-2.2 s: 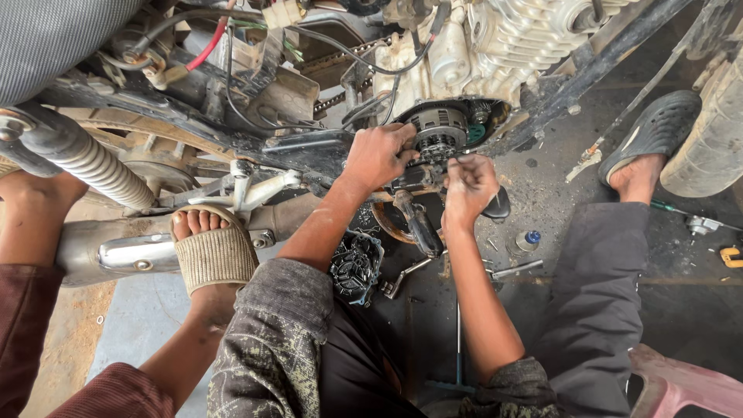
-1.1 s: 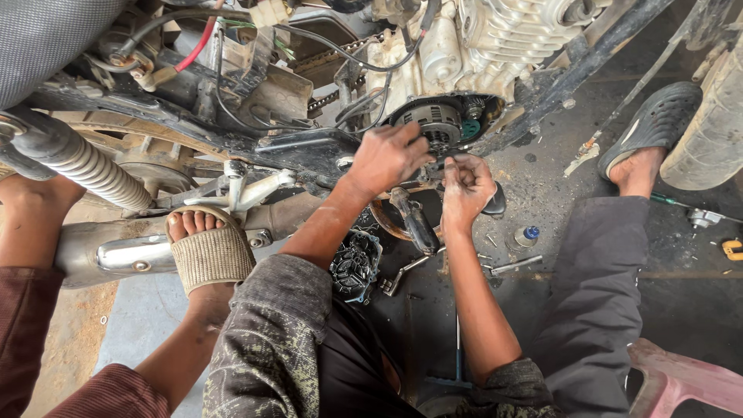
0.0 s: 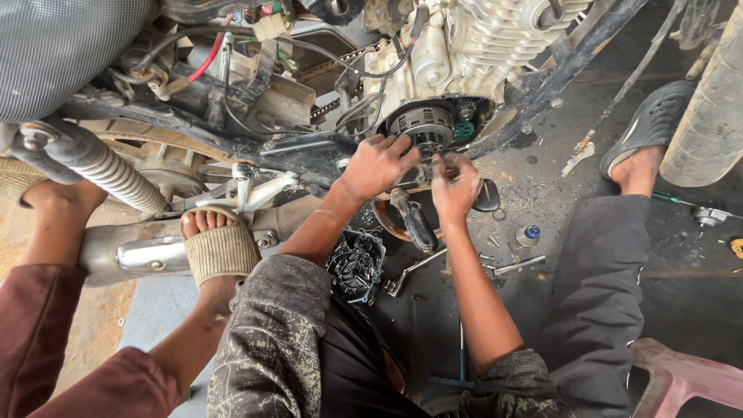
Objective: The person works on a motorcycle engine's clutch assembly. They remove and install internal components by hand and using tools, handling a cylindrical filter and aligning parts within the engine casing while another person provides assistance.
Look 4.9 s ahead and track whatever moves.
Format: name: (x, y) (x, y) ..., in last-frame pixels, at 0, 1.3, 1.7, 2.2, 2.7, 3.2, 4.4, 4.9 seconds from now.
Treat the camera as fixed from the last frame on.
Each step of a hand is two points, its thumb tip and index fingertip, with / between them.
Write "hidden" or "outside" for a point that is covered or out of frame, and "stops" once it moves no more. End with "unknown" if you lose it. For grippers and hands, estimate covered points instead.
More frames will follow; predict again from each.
left hand: (407, 164)/(409, 154) (414, 160)/(419, 150) (412, 168)/(418, 151) (415, 162)/(421, 150) (413, 161)/(417, 153) (406, 166)/(422, 155) (407, 179)/(416, 171) (403, 167)/(405, 158)
right hand: (437, 156)/(441, 161) (418, 164)/(413, 171) (413, 164)/(410, 173) (416, 164)/(415, 171) (438, 161)/(436, 167) (441, 164)/(445, 166) (436, 164)/(437, 169) (424, 163)/(418, 168)

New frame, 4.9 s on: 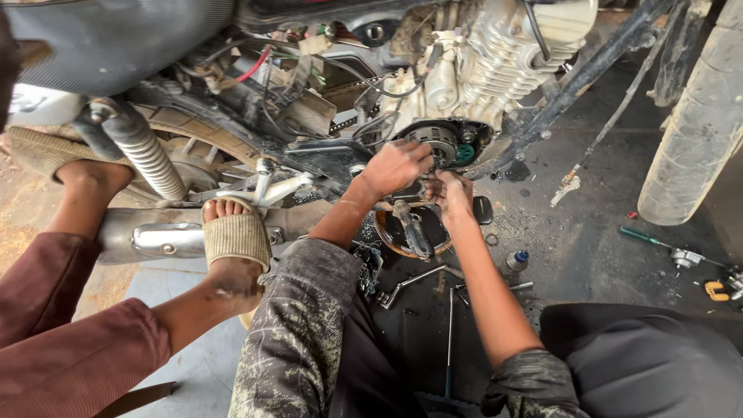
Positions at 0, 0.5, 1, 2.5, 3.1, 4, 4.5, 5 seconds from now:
left hand: (421, 168)/(424, 160) (408, 174)/(417, 164) (427, 178)/(422, 174) (423, 163)/(418, 168) (435, 166)/(426, 164) (430, 180)/(419, 178) (438, 178)/(418, 182) (432, 175)/(418, 176)
right hand: (439, 173)/(433, 177) (432, 183)/(429, 187) (444, 182)/(439, 184) (451, 150)/(451, 144) (449, 167)/(451, 157) stops

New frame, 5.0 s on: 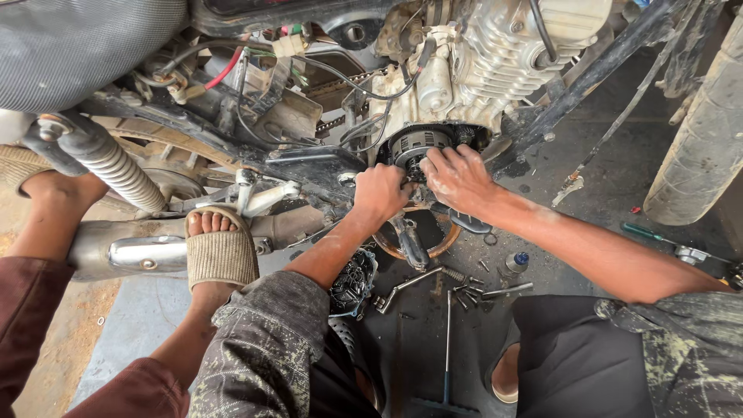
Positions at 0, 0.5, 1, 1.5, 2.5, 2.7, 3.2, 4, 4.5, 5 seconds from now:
left hand: (413, 187)/(399, 186) (412, 182)/(399, 183) (404, 181)/(398, 180) (410, 184)/(401, 183) (405, 204)/(404, 202) (407, 202)/(406, 199) (408, 201)/(403, 199) (412, 215)/(417, 209) (415, 164)/(411, 162) (415, 174)/(428, 165)
right hand: (432, 177)/(431, 164) (435, 180)/(428, 170) (431, 180)/(426, 175) (433, 183)/(422, 174) (428, 183)/(420, 177) (431, 187)/(420, 179) (432, 183)/(419, 177) (433, 185)/(423, 180) (435, 173)/(441, 168) (443, 172)/(446, 168)

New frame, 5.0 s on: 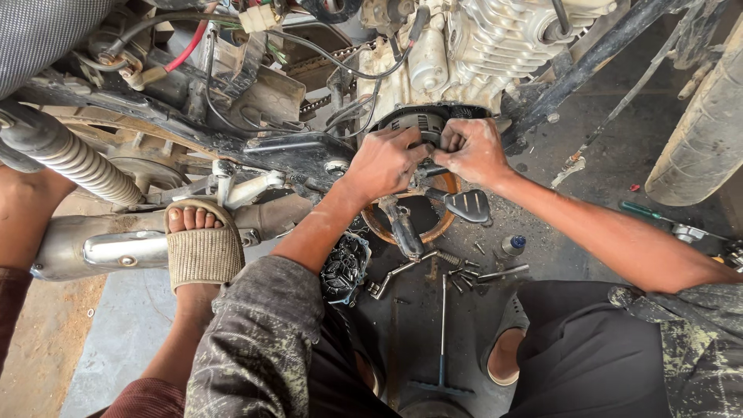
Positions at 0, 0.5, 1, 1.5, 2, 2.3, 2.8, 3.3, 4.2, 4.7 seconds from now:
left hand: (412, 160)/(426, 149) (416, 166)/(428, 157) (412, 165)/(420, 159) (421, 166)/(421, 158) (415, 163)/(426, 151) (422, 163)/(425, 143) (414, 168)/(425, 160) (414, 164)/(409, 158) (400, 173)/(410, 166) (400, 179)/(403, 175)
right hand: (441, 156)/(444, 151) (436, 156)/(451, 152) (444, 154)/(458, 152) (444, 160)/(452, 159) (441, 163)/(448, 153) (442, 162)/(443, 161) (448, 172)/(447, 166) (440, 173)/(436, 168) (441, 168)/(440, 162) (443, 171)/(438, 169)

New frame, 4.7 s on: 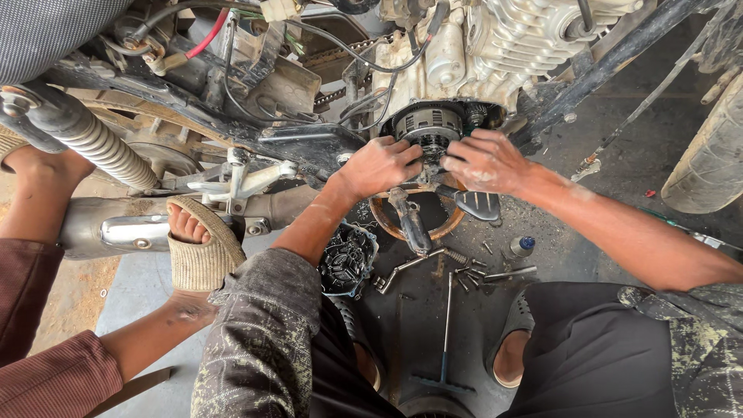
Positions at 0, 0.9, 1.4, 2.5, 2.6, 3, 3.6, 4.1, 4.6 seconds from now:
left hand: (406, 171)/(410, 167) (428, 165)/(433, 158) (427, 160)/(433, 152) (425, 162)/(428, 156) (426, 159)/(432, 151) (425, 158)/(429, 148) (430, 154)/(435, 142) stops
right hand: (451, 164)/(447, 162) (450, 181)/(442, 180) (446, 187)/(439, 182) (451, 182)/(444, 176) (448, 175)/(445, 169) (448, 163)/(458, 158) (448, 171)/(457, 163) (454, 170)/(462, 164) (453, 177)/(458, 166)

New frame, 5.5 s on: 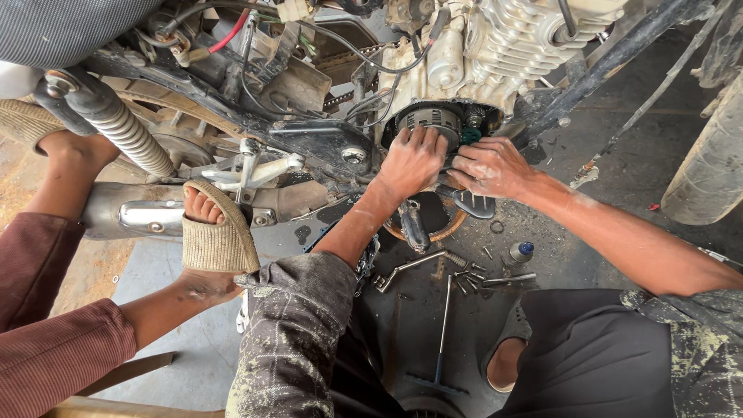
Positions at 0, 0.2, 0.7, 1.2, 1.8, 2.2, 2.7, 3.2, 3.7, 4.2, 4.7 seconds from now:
left hand: (430, 157)/(431, 145) (431, 154)/(427, 147) (429, 152)/(426, 148) (432, 155)/(431, 147) (427, 150)/(426, 149) (426, 141)/(416, 145) (426, 148)/(416, 134) (418, 153)/(414, 139) (416, 157)/(418, 145) stops
right hand: (454, 174)/(461, 166) (451, 174)/(459, 167) (453, 173)/(459, 167) (453, 172)/(458, 165) (459, 171)/(464, 165) (457, 170)/(462, 164) (439, 158)/(438, 151) (436, 154)/(439, 152) (433, 155)/(445, 153) (436, 155)/(445, 150) (439, 150)/(444, 145)

